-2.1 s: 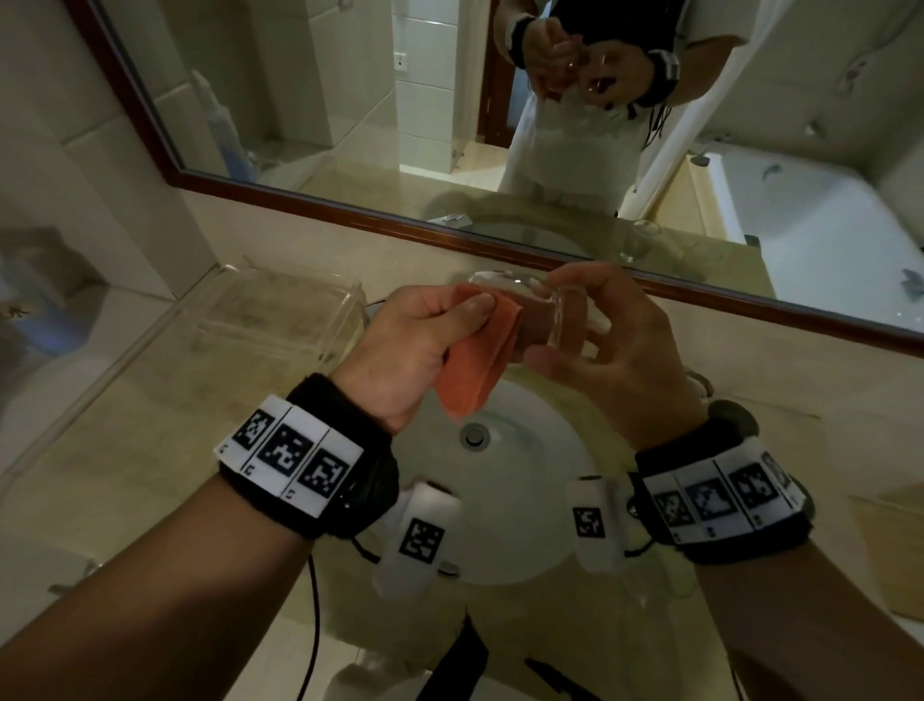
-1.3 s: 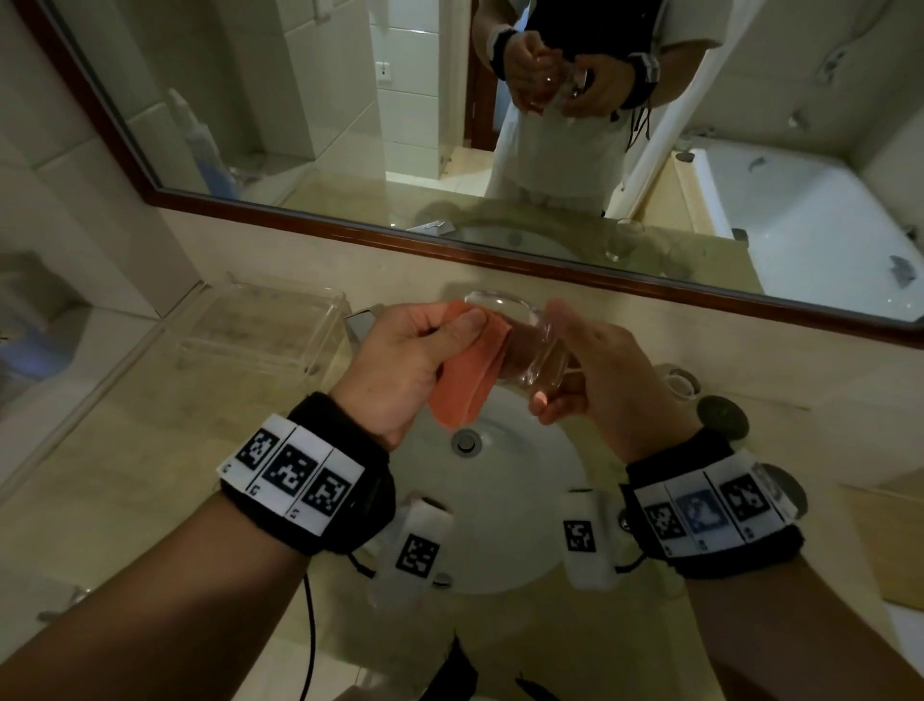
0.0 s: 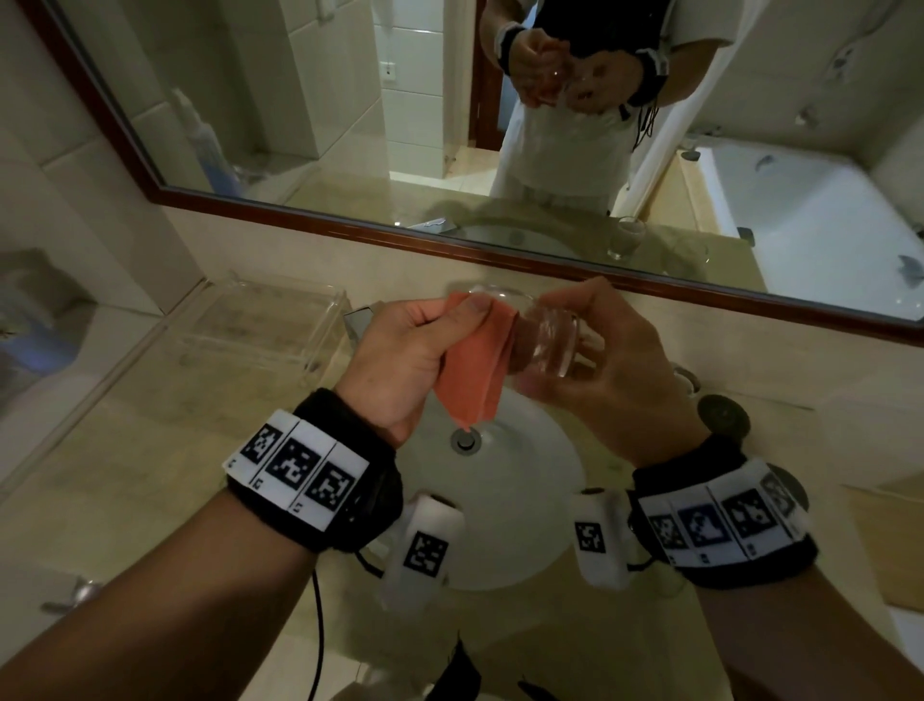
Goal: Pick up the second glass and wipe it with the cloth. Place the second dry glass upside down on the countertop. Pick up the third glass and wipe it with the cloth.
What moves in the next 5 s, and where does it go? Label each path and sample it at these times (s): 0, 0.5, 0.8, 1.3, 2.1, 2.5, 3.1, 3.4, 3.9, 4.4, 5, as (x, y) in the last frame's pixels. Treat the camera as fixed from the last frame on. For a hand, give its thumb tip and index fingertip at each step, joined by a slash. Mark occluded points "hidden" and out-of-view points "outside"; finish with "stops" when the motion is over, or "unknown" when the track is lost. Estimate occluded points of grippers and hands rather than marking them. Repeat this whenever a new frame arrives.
orange cloth: (474, 361) (482, 359) (500, 360) (533, 352) (717, 369) (711, 386) (704, 392) (708, 392) (699, 391) (668, 418) (622, 372)
clear drinking glass: (528, 335) (532, 338) (545, 340) (583, 327) (825, 381) (763, 396) (752, 408) (773, 412) (737, 406) stops
clear drinking glass: hidden hidden hidden hidden hidden (777, 516) (777, 516) (777, 516) (757, 528) (737, 541) (740, 360)
left hand: (482, 302)/(502, 324) (491, 303)/(512, 324) (513, 303)/(528, 323) (527, 298)/(550, 318) (703, 325)/(711, 344) (691, 342)/(712, 363) (686, 349)/(703, 368) (690, 350)/(710, 368) (676, 349)/(712, 365) (647, 370)/(668, 385) (594, 332)/(631, 342)
right hand: (516, 377)/(541, 319) (534, 341)/(537, 328) (571, 315)/(557, 315) (577, 376)/(599, 303) (794, 382)/(833, 358) (745, 402)/(758, 375) (718, 410)/(739, 381) (721, 408)/(744, 392) (711, 484)/(730, 465) (708, 560)/(732, 509) (682, 396)/(723, 323)

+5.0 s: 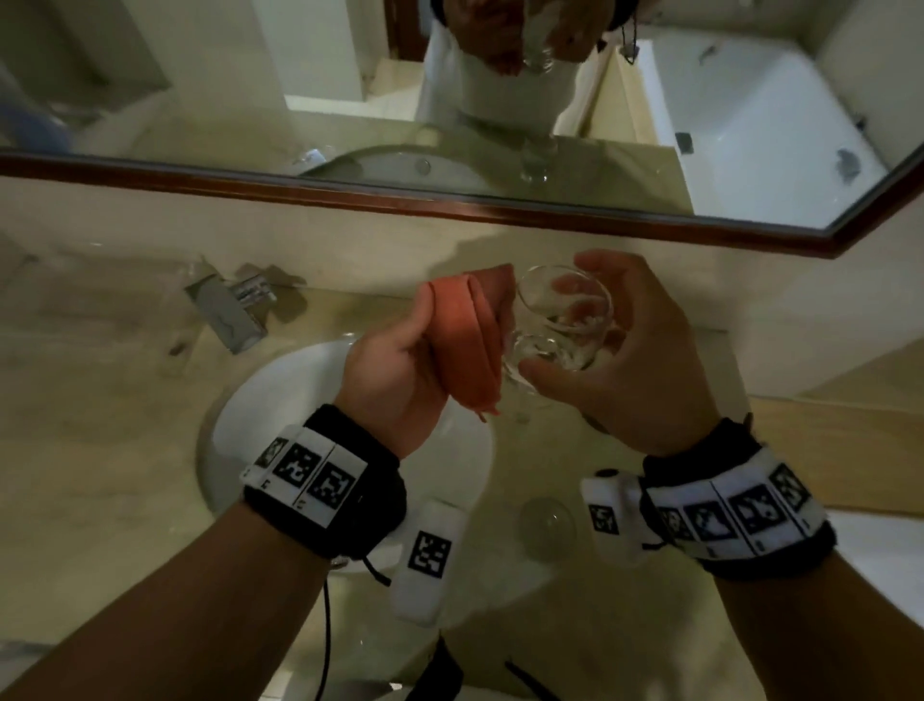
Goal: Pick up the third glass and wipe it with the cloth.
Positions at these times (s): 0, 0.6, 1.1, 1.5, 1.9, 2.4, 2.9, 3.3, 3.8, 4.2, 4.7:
orange cloth: (469, 335) (378, 366) (315, 384) (274, 373) (277, 380) (250, 379) (232, 379) (223, 360) (203, 368) (223, 364) (222, 352)
clear drinking glass: (557, 324) (380, 296) (232, 345) (192, 350) (176, 339) (201, 334) (121, 398) (79, 346) (112, 348) (134, 346) (82, 331)
left hand: (425, 291)/(483, 296) (287, 294)/(408, 291) (236, 299)/(349, 289) (201, 301)/(298, 282) (203, 298)/(290, 293) (178, 306)/(266, 294) (117, 277)/(278, 284) (90, 265)/(239, 264) (47, 243)/(242, 259) (54, 242)/(270, 260) (49, 241)/(254, 247)
right hand: (516, 367)/(573, 266) (371, 340)/(445, 209) (281, 385)/(327, 237) (243, 392)/(298, 248) (242, 382)/(285, 234) (226, 376)/(312, 211) (211, 442)/(285, 241) (175, 401)/(256, 282) (212, 352)/(271, 244) (227, 365)/(281, 234) (159, 376)/(255, 238)

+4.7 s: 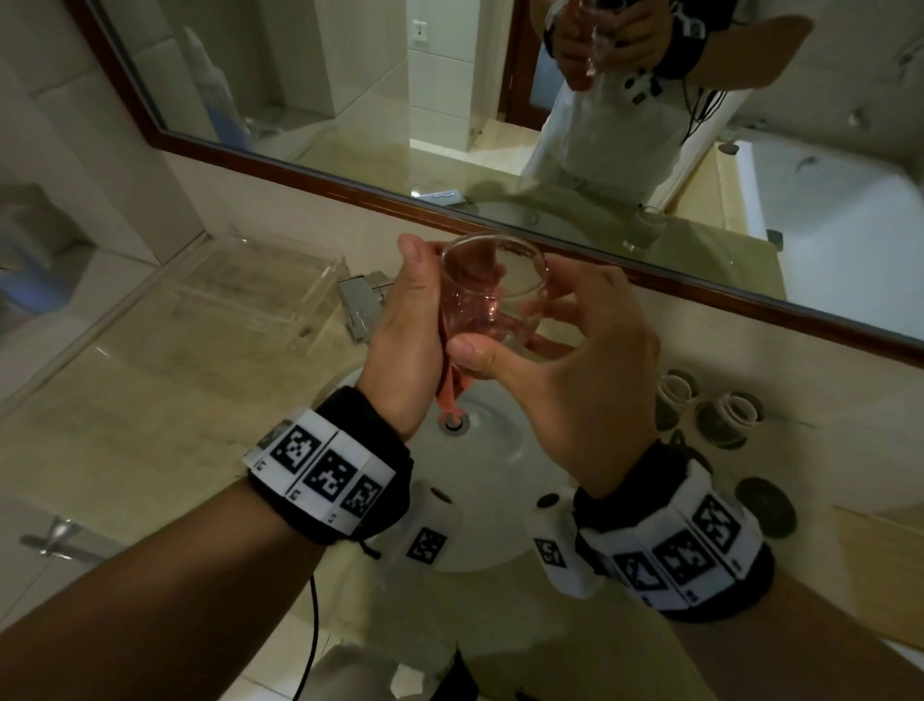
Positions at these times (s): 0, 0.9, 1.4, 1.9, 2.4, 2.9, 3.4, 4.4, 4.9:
orange cloth: (459, 335) (439, 332) (429, 336) (429, 332) (450, 338) (446, 344) (433, 305) (433, 364) (436, 356)
clear drinking glass: (492, 296) (470, 292) (460, 299) (457, 289) (488, 286) (489, 290) (527, 314) (499, 337) (486, 334)
left hand: (397, 232)/(491, 262) (361, 228)/(487, 254) (339, 228)/(477, 253) (334, 226)/(481, 246) (358, 225)/(507, 240) (421, 244)/(489, 252) (423, 239)/(462, 255) (487, 325)/(488, 347) (475, 311)/(483, 334)
right hand: (454, 341)/(521, 256) (472, 320)/(501, 251) (464, 327)/(509, 246) (441, 329)/(503, 230) (439, 333)/(518, 219) (449, 345)/(515, 235) (489, 361)/(534, 251) (497, 305)/(501, 307) (503, 287)/(501, 322)

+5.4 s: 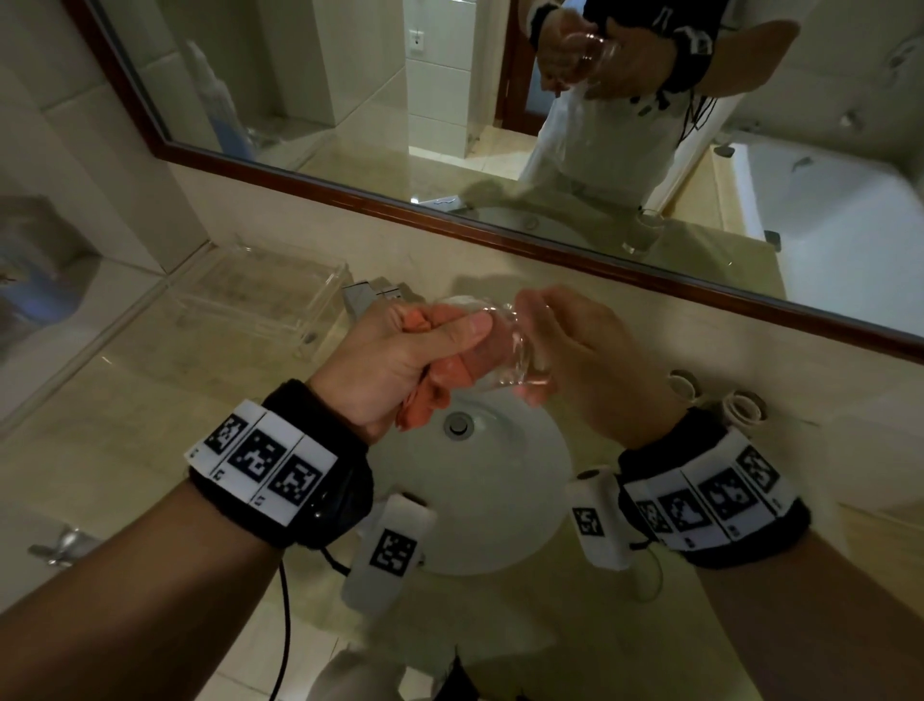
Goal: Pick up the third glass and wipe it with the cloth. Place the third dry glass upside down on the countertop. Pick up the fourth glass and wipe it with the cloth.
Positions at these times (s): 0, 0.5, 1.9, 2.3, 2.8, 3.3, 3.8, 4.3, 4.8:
orange cloth: (448, 361) (450, 362) (548, 372) (647, 427) (681, 411) (660, 406) (655, 407) (619, 447) (562, 499)
clear drinking glass: (488, 343) (501, 340) (592, 357) (739, 405) (756, 453) (700, 461) stops
left hand: (487, 317)/(485, 346) (488, 312)/(487, 342) (575, 291)/(556, 373) (680, 354)/(676, 401) (688, 376)/(701, 380) (671, 376)/(668, 384) (664, 377)/(666, 387) (626, 413)/(637, 418) (566, 464)/(576, 465)
right hand: (510, 297)/(508, 325) (510, 305)/(513, 300) (596, 398)/(609, 326) (753, 441)/(787, 377) (742, 463)/(767, 421) (700, 470)/(708, 432) (679, 483)/(700, 439) (612, 559)/(620, 503) (604, 602)/(613, 533)

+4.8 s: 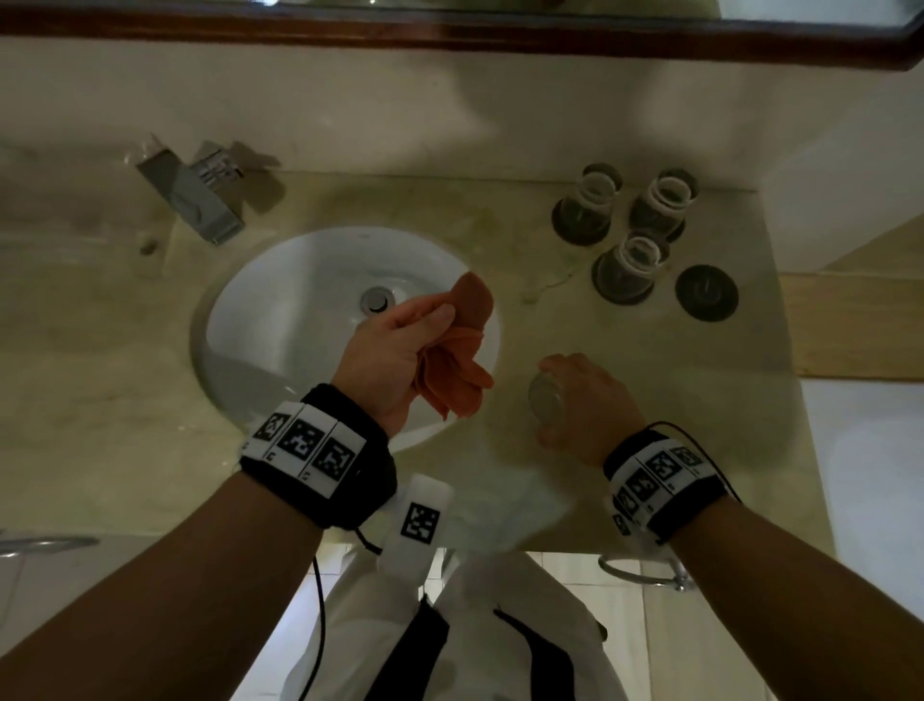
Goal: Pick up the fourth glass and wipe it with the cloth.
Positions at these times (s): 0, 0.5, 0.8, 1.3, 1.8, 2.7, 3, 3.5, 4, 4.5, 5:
orange cloth: (455, 351) (412, 295) (411, 314) (367, 342) (352, 355) (311, 283) (307, 251) (310, 210) (349, 204) (341, 208) (320, 211)
clear drinking glass: (552, 397) (508, 257) (417, 248) (322, 255) (295, 271) (340, 229) (317, 191) (340, 165) (334, 155) (331, 154) (313, 156)
left hand: (449, 310)/(466, 308) (374, 245)/(415, 246) (354, 233)/(438, 253) (292, 237)/(381, 254) (281, 233)/(342, 271) (226, 203)/(313, 240) (221, 194)/(323, 215) (203, 146)/(342, 165) (208, 123)/(361, 130) (172, 89)/(377, 107) (147, 96)/(360, 126)
right hand: (538, 436)/(541, 367) (472, 299)/(520, 184) (382, 308)/(423, 154) (268, 311)/(327, 181) (261, 337)/(307, 206) (294, 282)/(361, 180) (293, 268)/(370, 138) (286, 243)/(383, 103) (330, 199)/(415, 86) (344, 181)/(411, 83) (312, 228)/(389, 89)

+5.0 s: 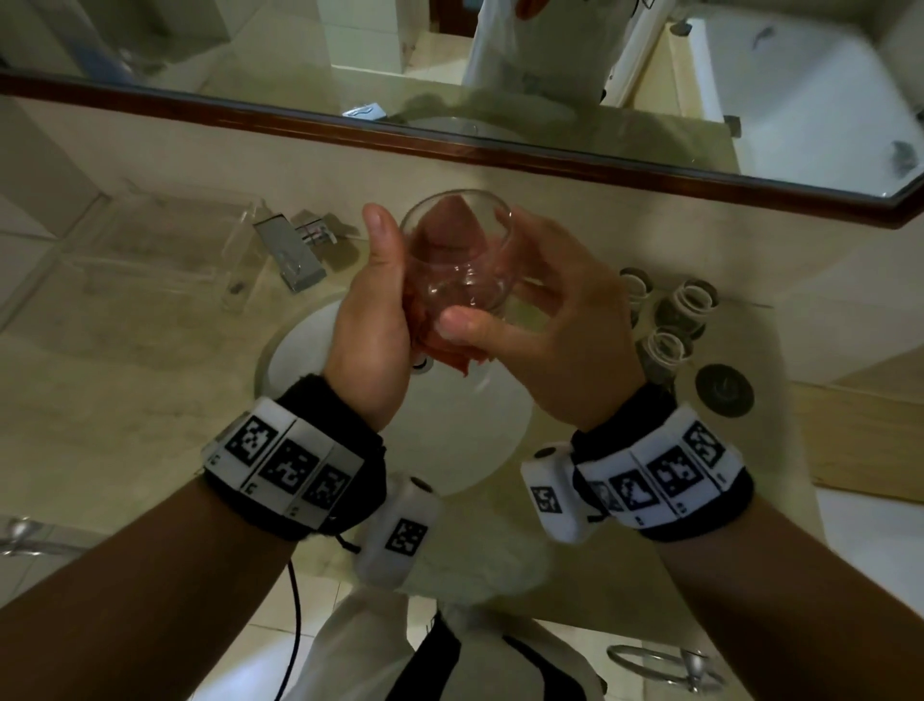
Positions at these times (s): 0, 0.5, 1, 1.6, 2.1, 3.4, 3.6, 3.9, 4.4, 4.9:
orange cloth: (448, 289) (439, 290) (432, 297) (397, 307) (401, 304) (405, 309) (397, 320) (407, 326) stops
clear drinking glass: (459, 254) (464, 258) (460, 264) (424, 269) (425, 264) (444, 295) (449, 284) (455, 284) (465, 288) (458, 291)
left hand: (365, 207)/(482, 234) (349, 209)/(472, 230) (336, 223)/(486, 242) (290, 221)/(465, 230) (319, 213)/(445, 239) (446, 306)/(448, 292) (433, 281)/(443, 297) (432, 282)/(438, 300) (432, 284)/(446, 292) (440, 291)/(457, 287)
right hand: (447, 302)/(508, 213) (411, 311)/(499, 210) (402, 324)/(495, 226) (369, 330)/(479, 202) (380, 323)/(452, 208) (455, 278)/(465, 240) (453, 270)/(460, 244) (450, 298)/(474, 206) (469, 338)/(477, 256) (455, 323)/(465, 256)

